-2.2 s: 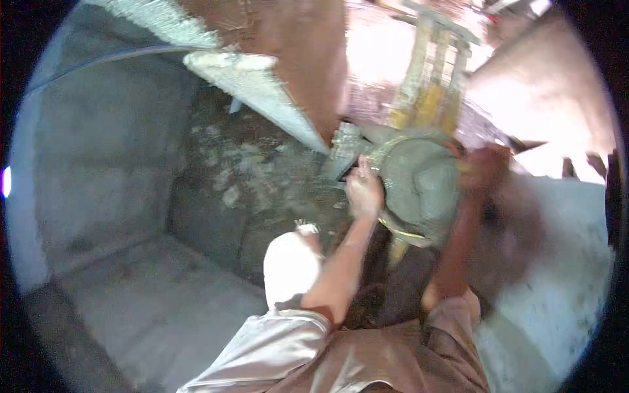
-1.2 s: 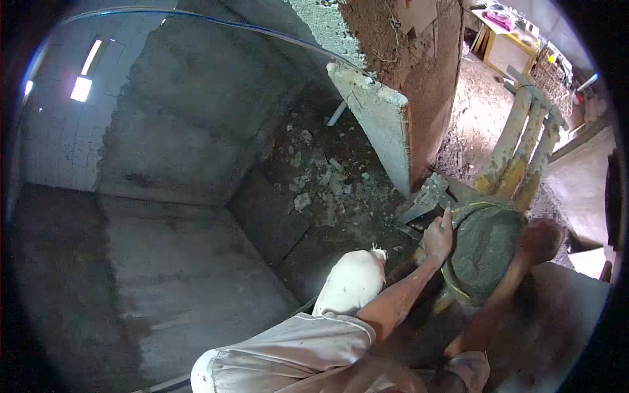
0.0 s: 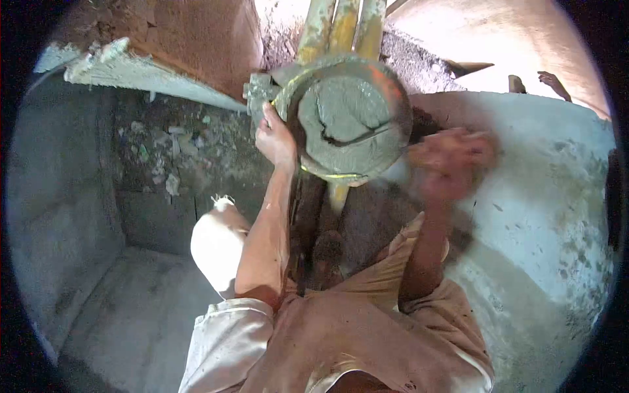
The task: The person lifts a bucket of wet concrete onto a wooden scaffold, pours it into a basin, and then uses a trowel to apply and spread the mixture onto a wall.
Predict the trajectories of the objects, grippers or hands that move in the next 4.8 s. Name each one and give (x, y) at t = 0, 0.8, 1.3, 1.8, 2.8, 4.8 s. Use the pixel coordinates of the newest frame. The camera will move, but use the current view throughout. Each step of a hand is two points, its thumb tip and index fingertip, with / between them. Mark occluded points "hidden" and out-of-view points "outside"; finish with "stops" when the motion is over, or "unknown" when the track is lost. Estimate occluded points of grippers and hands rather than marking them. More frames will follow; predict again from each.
pointed steel trowel with wooden handle: (401, 154) (389, 163) (394, 102) (400, 151) (378, 122) (340, 130)
right hand: (422, 137)/(425, 138) (427, 162)/(428, 158) (409, 70)/(417, 71) (458, 131)/(464, 147) (395, 126)/(399, 121) (362, 134)/(360, 137)

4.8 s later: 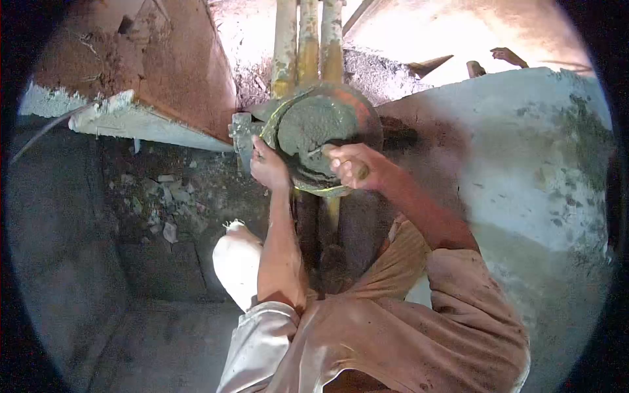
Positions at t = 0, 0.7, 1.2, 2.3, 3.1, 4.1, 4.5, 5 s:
pointed steel trowel with wooden handle: (320, 149) (356, 128) (335, 159) (370, 154) (339, 159) hidden hidden hidden
left hand: (256, 133)/(262, 146) (256, 133)/(262, 148) (255, 133)/(265, 143) (258, 133)/(264, 147) (245, 141)/(255, 153) unknown
right hand: (339, 149)/(338, 152) (373, 132)/(374, 129) (349, 177)/(354, 177) (394, 174)/(390, 157) (360, 189)/(370, 186) unknown

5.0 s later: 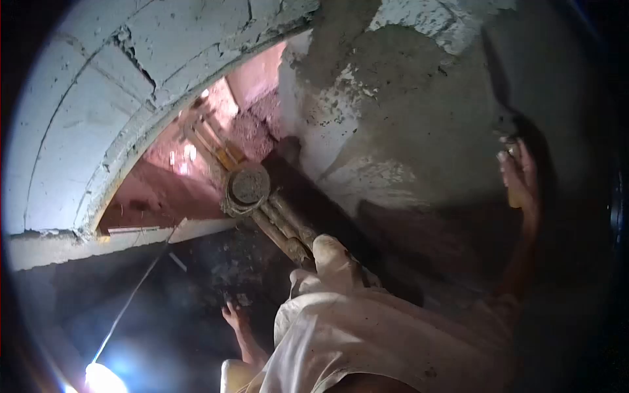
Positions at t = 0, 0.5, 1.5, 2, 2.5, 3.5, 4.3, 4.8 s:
pointed steel trowel with wooden handle: (506, 133) (286, 180) (251, 179) (232, 156) (500, 68) (255, 172) (253, 179) (252, 173)
left hand: (229, 300)/(229, 301) (289, 345)/(284, 352) (309, 343)/(308, 348) (239, 297)/(230, 297) (225, 301)/(220, 298) (321, 348)/(319, 358) (303, 349)/(297, 356) (237, 294)/(232, 295)
right hand: (501, 152)/(502, 139) (302, 183)/(301, 178) (267, 183)/(269, 178) (285, 152)/(276, 136) (487, 92)/(485, 81) (261, 171)/(261, 169) (271, 181)/(271, 176) (305, 170)/(300, 156)

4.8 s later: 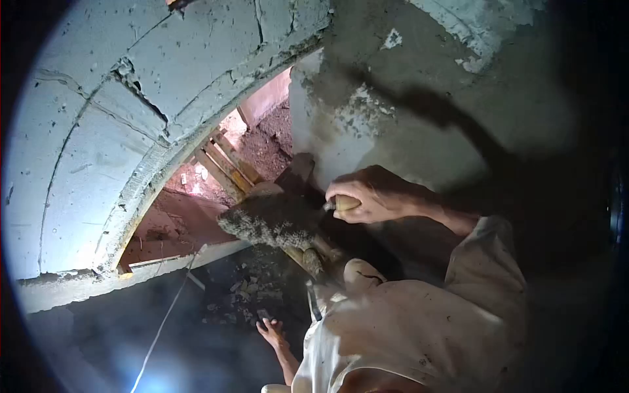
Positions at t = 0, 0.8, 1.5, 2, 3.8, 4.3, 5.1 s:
pointed steel trowel with wooden handle: (287, 216) (447, 115) (376, 135) (395, 128) (268, 204) (282, 192) (402, 78)
left hand: (265, 319)/(260, 320) (267, 318)/(260, 320) (293, 350)/(283, 353) (288, 348)/(280, 352) (319, 349)/(317, 360) (304, 351)/(293, 354) (265, 333)/(260, 338)
right hand: (341, 210)/(335, 196) (464, 139)/(468, 126) (387, 150)/(391, 145) (407, 153)/(411, 144) (277, 213)/(278, 207) (305, 192)/(303, 187) (409, 104)/(410, 97)

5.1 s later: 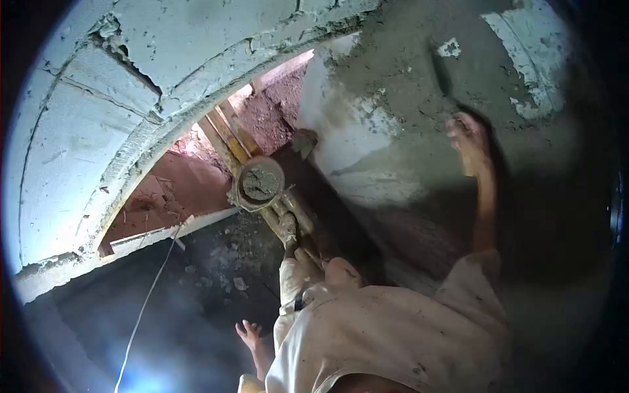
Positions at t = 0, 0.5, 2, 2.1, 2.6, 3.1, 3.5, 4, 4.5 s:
pointed steel trowel with wooden handle: (448, 94) (403, 126) (358, 193) (309, 199) (267, 176) (264, 185) (295, 181) outside hidden
left hand: (244, 319)/(238, 321) (235, 295)/(226, 294) (233, 291)/(225, 290) (243, 305)/(235, 305) (288, 343)/(284, 351) (281, 343)/(276, 349) (239, 312)/(235, 313) (241, 286)/(229, 280) (250, 305)/(239, 302)
right hand: (448, 126)/(450, 116) (415, 148)/(422, 142) (367, 204)/(370, 190) (327, 207)/(328, 201) (272, 181)/(274, 179) (275, 187)/(277, 181) (327, 182)/(325, 182) (470, 362)/(473, 350) (593, 288)/(601, 274)

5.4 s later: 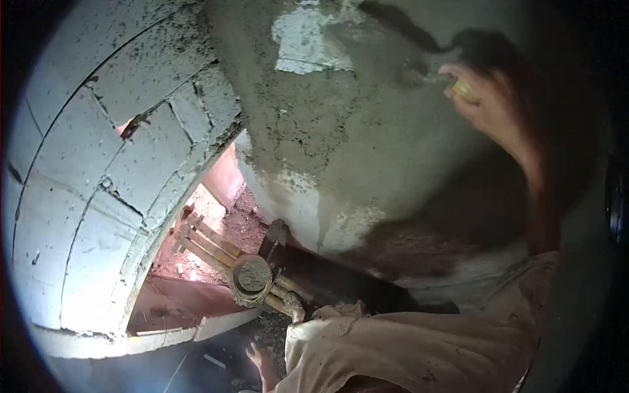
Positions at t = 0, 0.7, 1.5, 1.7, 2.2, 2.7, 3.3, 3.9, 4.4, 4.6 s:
pointed steel trowel with wooden handle: (425, 75) (409, 114) (254, 258) (254, 263) (256, 276) (249, 253) (292, 155) (302, 130) (304, 83) (220, 161)
left hand: (260, 340)/(249, 337) (272, 374)/(266, 371) (321, 390)/outside unknown
right hand: (454, 92)/(448, 69) (413, 154)/(414, 136) (263, 262)/(262, 260) unknown

